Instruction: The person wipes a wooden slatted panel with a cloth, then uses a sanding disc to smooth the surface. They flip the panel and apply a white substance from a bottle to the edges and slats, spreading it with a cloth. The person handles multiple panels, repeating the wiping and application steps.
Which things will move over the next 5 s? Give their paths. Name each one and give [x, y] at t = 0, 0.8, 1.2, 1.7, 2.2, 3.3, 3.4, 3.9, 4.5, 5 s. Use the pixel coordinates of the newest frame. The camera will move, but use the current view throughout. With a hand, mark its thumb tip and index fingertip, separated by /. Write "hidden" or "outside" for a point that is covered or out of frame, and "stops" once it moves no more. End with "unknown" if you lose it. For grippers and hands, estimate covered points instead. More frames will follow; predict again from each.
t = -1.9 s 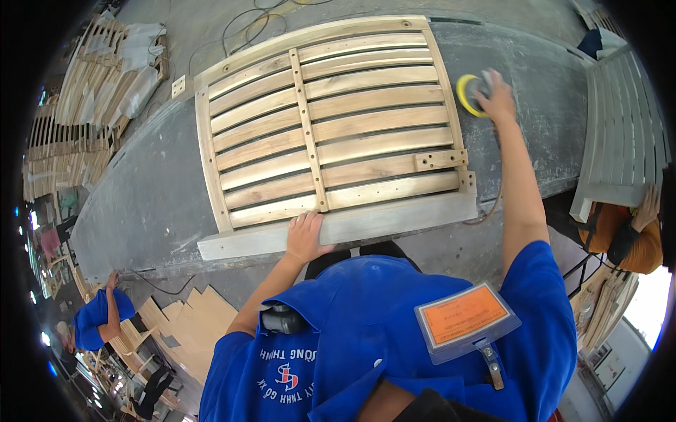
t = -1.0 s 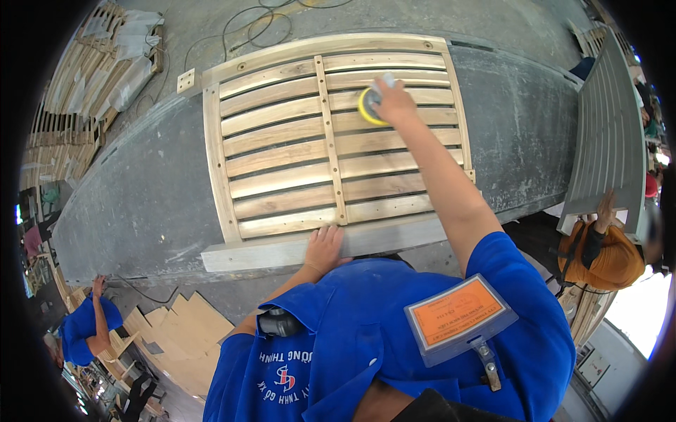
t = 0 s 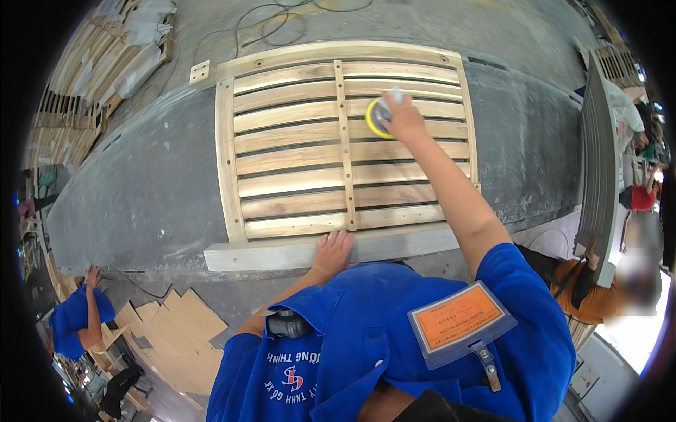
slatted wooden panel with grey face: [346, 154] [344, 152] [344, 156] [346, 160] [341, 159] [331, 159] [332, 157] [339, 149] [341, 150] [343, 156]
orbital sander with yellow disc: [382, 117] [365, 101] [380, 106] [409, 121] [314, 181] [249, 205] [243, 189] [253, 213] [245, 219] [281, 218]
small white sanding cloth: [394, 97] [371, 79] [391, 82] [424, 100] [314, 161] [239, 189] [233, 170] [239, 203] [232, 207] [269, 205]
left hand: [356, 262]/[350, 235] [356, 258]/[352, 234] [360, 262]/[354, 234] [360, 264]/[354, 235] [365, 256]/[355, 233] [363, 243]/[354, 233] [363, 244]/[355, 233] [362, 249]/[355, 231] [363, 255]/[361, 234] [357, 264]/[359, 251]
right hand: [385, 120]/[386, 94] [366, 103]/[361, 77] [381, 105]/[378, 78] [410, 122]/[413, 94] [331, 185]/[303, 168] [256, 198]/[233, 196] [251, 191]/[226, 180] [257, 218]/[238, 212] [247, 227]/[229, 215] [284, 225]/[263, 213]

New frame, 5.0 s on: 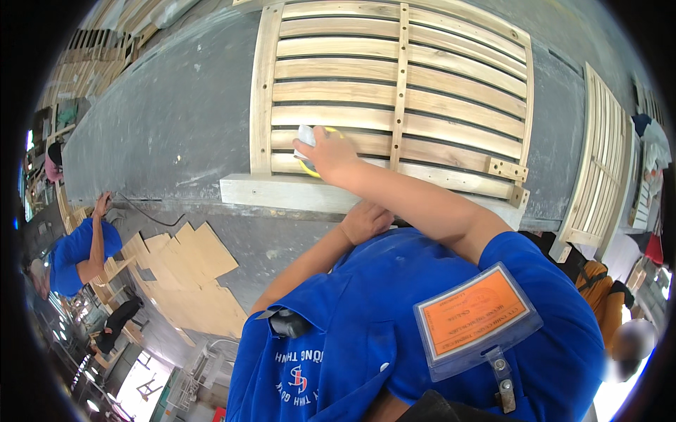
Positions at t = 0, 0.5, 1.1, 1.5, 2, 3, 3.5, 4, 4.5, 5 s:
orbital sander with yellow disc: [316, 153] [351, 156] [348, 114] [353, 108] [328, 128] [431, 147] [436, 134] [459, 88] [331, 60] [352, 59]
small white sanding cloth: [305, 137] [348, 136] [345, 98] [347, 92] [318, 116] [435, 129] [444, 120] [472, 75] [334, 36] [361, 34]
left hand: [389, 220]/[395, 206] [378, 216]/[380, 205] [351, 185]/[345, 183] [361, 188]/[349, 184] [379, 198]/[371, 184] [381, 196]/[371, 184] [381, 195]/[372, 186] [382, 196]/[371, 187] [385, 200]/[375, 189] [387, 202]/[376, 192]
right hand: [318, 162]/[296, 144] [359, 159]/[336, 137] [356, 122]/[330, 104] [357, 118]/[331, 101] [333, 135]/[312, 107] [441, 154]/[423, 132] [446, 144]/[431, 119] [463, 94]/[466, 60] [335, 63]/[322, 41] [350, 58]/[345, 35]

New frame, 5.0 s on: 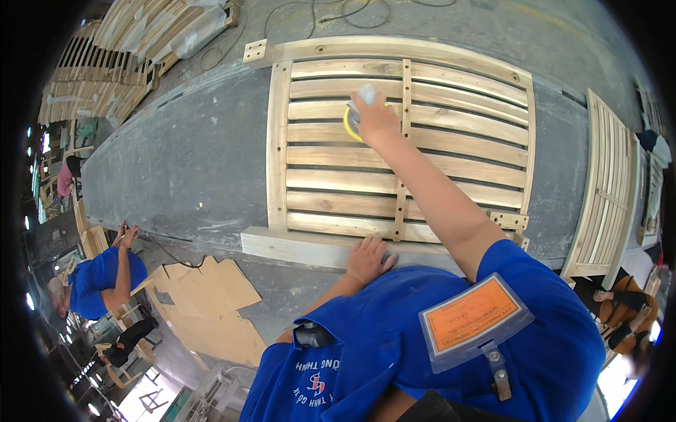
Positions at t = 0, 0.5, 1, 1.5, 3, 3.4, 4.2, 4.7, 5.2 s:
slatted wooden panel with grey face: [405, 150] [402, 150] [401, 148] [402, 146] [450, 182] [445, 192] [394, 168] [397, 153] [398, 169]
orbital sander with yellow disc: [359, 120] [299, 119] [293, 118] [354, 122] [564, 197] stops
small white sanding cloth: [367, 95] [289, 102] [281, 105] [359, 99] [523, 234] [513, 258] hidden hidden hidden
left hand: [394, 256]/[384, 247] [393, 257]/[383, 246] [394, 255]/[383, 247] [394, 255]/[382, 247] [447, 267]/[463, 241] [479, 267]/[502, 254] [344, 250]/[332, 226] [250, 210]/[240, 214] [250, 255]/[260, 248]
right hand: [357, 121]/[351, 97] [292, 124]/[284, 108] [288, 124]/[280, 111] [351, 124]/[342, 104] [522, 241]/[521, 228] [511, 264]/[511, 253] [509, 251]/[513, 242] [510, 246]/[518, 242] [516, 249]/[525, 245]

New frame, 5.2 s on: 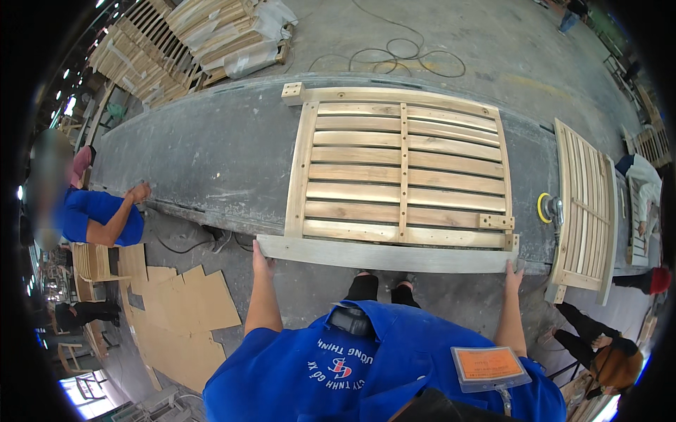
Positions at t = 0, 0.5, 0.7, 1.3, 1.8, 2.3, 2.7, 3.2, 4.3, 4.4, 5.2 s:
slatted wooden panel with grey face: [404, 174] [423, 201] [355, 123] [348, 101] [325, 130] [313, 95] [320, 72] [369, 65] [387, 73] [388, 76] [418, 90]
small white sanding cloth: hidden hidden hidden hidden [343, 134] [181, 63] [158, 54] [119, 79] [525, 25] [507, 22] [606, 98]
left hand: [253, 239]/[262, 240] [164, 238]/[174, 227] [134, 166]/[144, 165] [125, 135]/[141, 95] [129, 184]/[140, 132] [149, 103]/[146, 74] [165, 73]/[157, 59] [163, 72]/[159, 62] [160, 90]/[135, 61] [163, 90]/[138, 61] [151, 114]/[129, 85]
right hand: [508, 260]/[516, 260] [608, 237]/[609, 235] [632, 163]/[634, 166] [640, 129]/[643, 127] [345, 168]/[294, 118] [185, 79]/[161, 65] [143, 90]/[143, 76] [128, 99]/[137, 87] [488, 17]/[491, 21] [472, 14]/[475, 15] [597, 96]/[593, 96]

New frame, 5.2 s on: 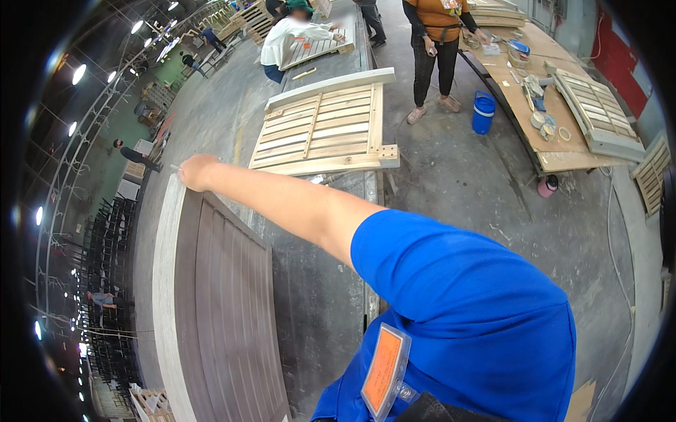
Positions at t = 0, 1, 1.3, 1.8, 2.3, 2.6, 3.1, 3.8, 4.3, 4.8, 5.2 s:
slatted wooden panel with grey face: [222, 311] [223, 304] [220, 287] [225, 294] [236, 316] [249, 287] [257, 273] [224, 378] [232, 369] [242, 381] [240, 375]
small white sanding cloth: [180, 172] [171, 189] [226, 172] [413, 216] [482, 229] [511, 189] [544, 153] [531, 184] [516, 216] [390, 246] [351, 222]
cluster of three filler cups: [544, 124] [544, 124] [544, 124] [544, 124] [544, 124] [544, 124] [544, 123] [544, 133] [481, 197] [347, 246] [330, 249]
left hand: outside outside outside outside [237, 405]/[205, 415] [255, 378]/[219, 388] [312, 378]/[274, 389] unknown
right hand: [180, 184]/[184, 181] [172, 203]/[174, 202] [229, 180]/[233, 188] [406, 206]/[401, 213] [480, 219]/[472, 214] [507, 173]/[505, 181] [543, 140]/[549, 133] [547, 147]/[551, 148] [505, 205]/[504, 201] [374, 243]/[372, 237] [337, 219]/[336, 216]

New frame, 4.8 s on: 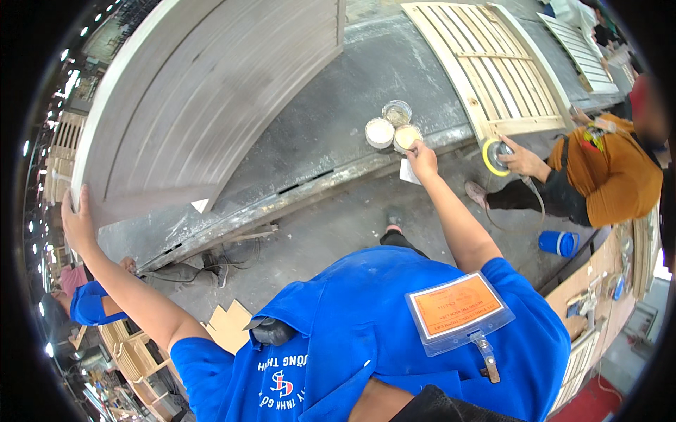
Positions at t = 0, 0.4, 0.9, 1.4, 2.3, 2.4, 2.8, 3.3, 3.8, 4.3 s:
slatted wooden panel with grey face: [201, 100] [207, 95] [202, 106] [211, 81] [168, 117] [161, 122] [153, 134] [151, 133] [180, 125] [202, 96]
small white sanding cloth: [410, 172] [420, 124] [415, 112] [417, 110] hidden hidden hidden hidden hidden hidden
cluster of three filler cups: [394, 128] [382, 112] stops
left hand: [82, 187]/[66, 189] [79, 208]/[64, 207] [76, 223]/[64, 218] [97, 215]/[77, 211] [107, 192]/[81, 203] [107, 190]/[81, 202] [107, 190]/[81, 201] [105, 192]/[80, 204] [97, 196]/[75, 203] [82, 218]/[68, 214]
right hand: [408, 154]/[413, 150] [417, 107]/[419, 105] [414, 97]/[420, 91] [377, 108]/[378, 107] [112, 121]/[113, 118] [113, 120]/[112, 120] [132, 130]/[108, 125] [134, 167]/[107, 145] [241, 12]/[249, 9] [382, 92]/[381, 88]

